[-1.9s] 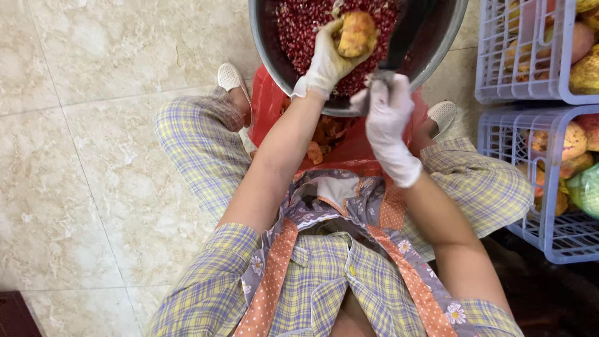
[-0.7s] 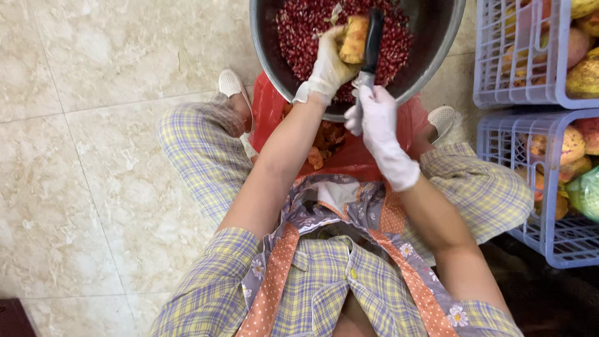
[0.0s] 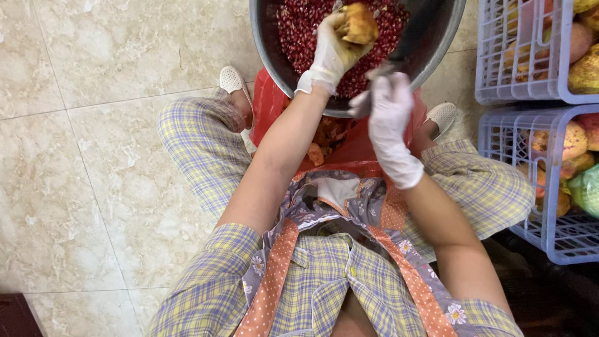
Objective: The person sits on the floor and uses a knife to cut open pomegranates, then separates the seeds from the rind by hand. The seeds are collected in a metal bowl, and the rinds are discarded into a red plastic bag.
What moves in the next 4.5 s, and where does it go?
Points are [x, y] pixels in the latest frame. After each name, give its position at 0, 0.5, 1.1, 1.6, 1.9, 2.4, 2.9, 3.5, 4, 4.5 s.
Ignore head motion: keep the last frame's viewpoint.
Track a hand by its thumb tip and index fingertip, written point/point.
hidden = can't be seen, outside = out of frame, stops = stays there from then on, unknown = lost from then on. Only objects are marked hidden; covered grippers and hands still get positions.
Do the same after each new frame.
black-handled knife: [388, 66] [403, 58] [362, 60] [386, 53] [386, 49] [365, 66] [368, 60] [400, 49] [406, 70] [373, 57]
cut pomegranate piece: [358, 24] [356, 25] [352, 24] [361, 17] [358, 18] [350, 16] [348, 18] [362, 28] [339, 30] [349, 33]
left hand: [343, 17]/[356, 11] [340, 13]/[354, 8] [333, 18]/[352, 10] [360, 18]/outside [347, 14]/[358, 6] [338, 9]/[354, 4] [349, 15]/[357, 2] [357, 21]/[343, 21] [332, 16]/[355, 13] [342, 10]/[356, 14]
right hand: [376, 78]/[367, 80] [381, 74]/[373, 75] [366, 79]/[363, 82] [385, 68]/[372, 76] [387, 73]/[377, 76] [372, 81]/[366, 87] [377, 73]/[363, 79] [403, 60]/[389, 72] [383, 84]/[376, 87] [371, 75]/[368, 70]

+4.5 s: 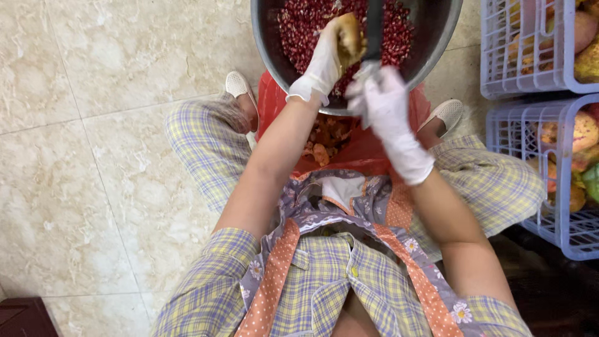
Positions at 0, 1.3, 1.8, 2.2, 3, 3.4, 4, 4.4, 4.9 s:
black-handled knife: [372, 60] [385, 41] [435, 38] [405, 65] [416, 57] [423, 64] [430, 56] [421, 60] [416, 65]
cut pomegranate piece: [349, 37] [354, 56] [338, 40] [340, 42] [349, 48] [349, 45] [362, 47] [361, 32] [366, 26]
left hand: [341, 15]/[356, 18] [346, 49]/[351, 38] [332, 35]/[330, 26] [336, 38]/[334, 32] [347, 49]/[344, 43] [343, 44]/[345, 37] [344, 48]/[350, 42] [340, 41]/[343, 31] [344, 47]/[346, 35]
right hand: [370, 77]/[366, 72] [367, 56]/[367, 55] [416, 35]/[394, 28] [369, 54]/[367, 44] [385, 43]/[383, 34] [389, 42]/[386, 31] [408, 39]/[400, 32] [395, 46]/[384, 41] [388, 49]/[381, 41]

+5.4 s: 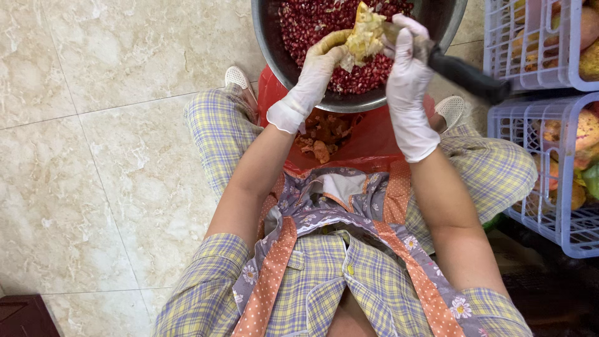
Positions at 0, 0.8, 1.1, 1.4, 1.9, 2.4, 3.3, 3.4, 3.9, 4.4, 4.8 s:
black-handled knife: [432, 56] [425, 57] [453, 53] [408, 92] [391, 107] [385, 114] stops
cut pomegranate piece: [363, 36] [340, 29] [329, 118] hidden hidden hidden hidden hidden hidden hidden hidden
left hand: [345, 46]/[351, 31] [324, 44]/[324, 27] [312, 121]/[320, 110] [313, 98]/[311, 86] outside [321, 1]/outside [306, 23]/[311, 15] [301, 24]/[306, 13] [317, 34]/[315, 26] [315, 36]/[316, 28] [334, 51]/[338, 42]
right hand: [404, 31]/[398, 21] [397, 36]/[389, 27] [428, 37]/[426, 19] [413, 62]/[412, 36] [396, 98]/[396, 56] [377, 106]/[394, 48] [378, 106]/[396, 48] [377, 107]/[394, 49] stops

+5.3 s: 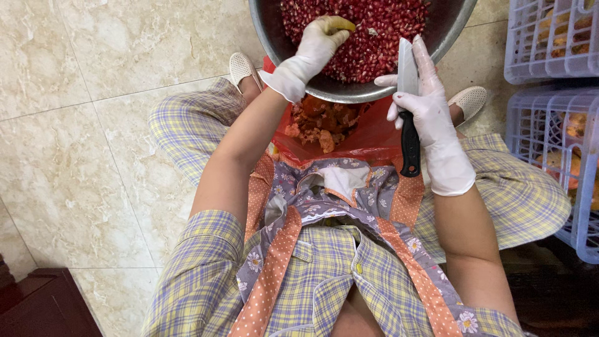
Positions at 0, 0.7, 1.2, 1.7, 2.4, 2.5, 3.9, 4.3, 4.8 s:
black-handled knife: [407, 109] [413, 109] [419, 107] [416, 106] [415, 106] [415, 106] [412, 101] [416, 99] [425, 104]
left hand: [347, 36]/[353, 28] [359, 18]/[363, 18] [354, 25]/[351, 26] [356, 55]/[360, 50] [351, 61]/[358, 49] [353, 61]/[358, 47] [334, 47]/[344, 33] [328, 37]/[330, 22] [373, 14]/[368, 13]
right hand: [399, 99]/[419, 37] [405, 99]/[429, 37] [413, 95]/[439, 36] [410, 93]/[431, 39] [410, 93]/[433, 40] [409, 93]/[432, 40] [405, 88]/[423, 31] [409, 86]/[428, 28] [420, 87]/[445, 26]

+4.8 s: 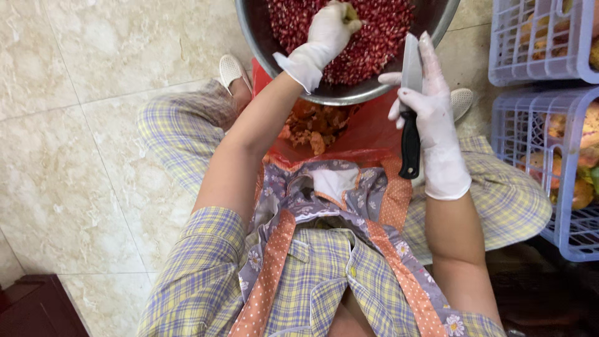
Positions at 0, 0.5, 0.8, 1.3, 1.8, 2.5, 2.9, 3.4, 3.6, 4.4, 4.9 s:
black-handled knife: [410, 109] [413, 110] [416, 109] [381, 125] [388, 112] [400, 117] [492, 105] outside [583, 58] [382, 94] [392, 83]
whole yellow pomegranate: hidden outside outside outside outside outside outside outside [549, 9] [336, 13] [348, 7]
metal bowl of seeds: [346, 19] [346, 19] [346, 19] [348, 13] [357, 14] [361, 3] stops
left hand: [359, 19]/[354, 18] outside outside outside [326, 114]/[332, 106] [332, 52]/[358, 24] [362, 50]/[358, 33] [374, 48]/[380, 18] [389, 26]/[404, 22] [332, 19]/outside [362, 36]/outside
right hand: [405, 92]/[426, 32] [407, 95]/[430, 36] [415, 93]/[446, 36] [387, 90]/[385, 90] [404, 74]/[387, 87] [410, 80]/[405, 81] [585, 36]/outside outside [566, 43]/[566, 16] [361, 60]/[374, 18] [379, 40]/[382, 10]

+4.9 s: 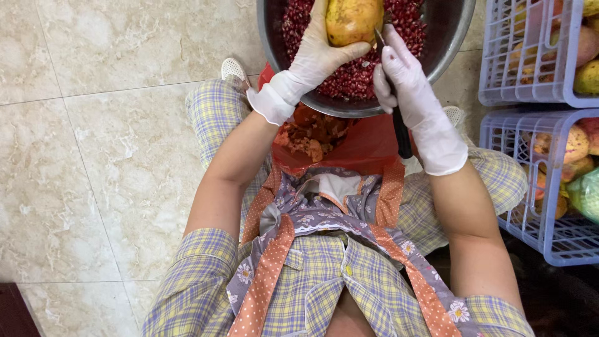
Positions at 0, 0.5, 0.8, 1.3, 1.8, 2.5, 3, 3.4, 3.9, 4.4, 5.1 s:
black-handled knife: [393, 94] [392, 89] [400, 62] [395, 66] [393, 67] [398, 77] [381, 55] [385, 122] [378, 56] [399, 97] [402, 97]
whole yellow pomegranate: [355, 19] [348, 45] [362, 35] [359, 45] [356, 43] [356, 53] [359, 51] [353, 56] [357, 57] [353, 51] [352, 46]
left hand: [365, 48]/outside [343, 30]/[353, 16] [344, 16]/[357, 4] [354, 49]/[353, 17] [329, 13]/[366, 24] [343, 33]/[363, 36] [358, 39]/[359, 34] [356, 38]/[350, 40] [360, 45]/[357, 33] [367, 58]/[353, 24] [361, 62]/[351, 16]
right hand: [386, 52]/[386, 24] [376, 85]/[384, 40] [392, 67]/[392, 36] [398, 74]/[390, 39] [390, 75]/[387, 45] [388, 87]/[391, 41] [377, 58]/[388, 32] [371, 48]/[378, 34] [375, 62]/[377, 35] [379, 54]/[374, 42] [388, 55]/[378, 36]

